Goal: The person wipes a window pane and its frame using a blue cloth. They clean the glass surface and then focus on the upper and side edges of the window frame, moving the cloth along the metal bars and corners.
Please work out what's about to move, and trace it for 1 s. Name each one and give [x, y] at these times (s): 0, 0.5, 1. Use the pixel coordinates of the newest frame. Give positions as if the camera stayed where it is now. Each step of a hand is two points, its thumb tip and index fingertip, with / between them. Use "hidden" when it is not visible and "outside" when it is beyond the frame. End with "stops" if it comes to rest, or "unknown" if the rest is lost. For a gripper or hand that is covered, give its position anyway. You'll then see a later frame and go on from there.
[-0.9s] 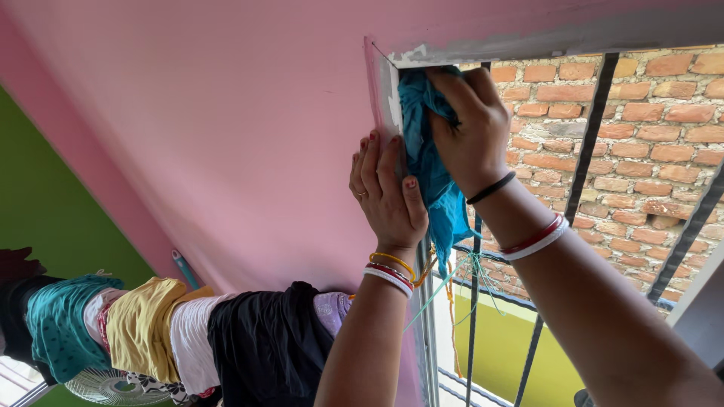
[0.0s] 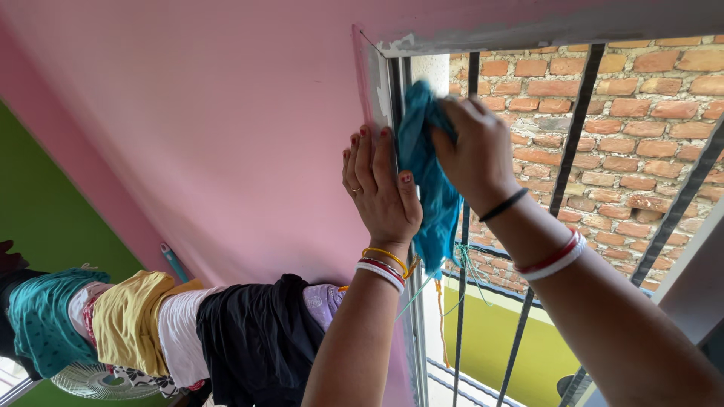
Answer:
blue cloth: [431, 175] [424, 168] [427, 215]
right hand: [432, 126]/[433, 99] [419, 106]/[410, 68] [422, 166]/[414, 134]

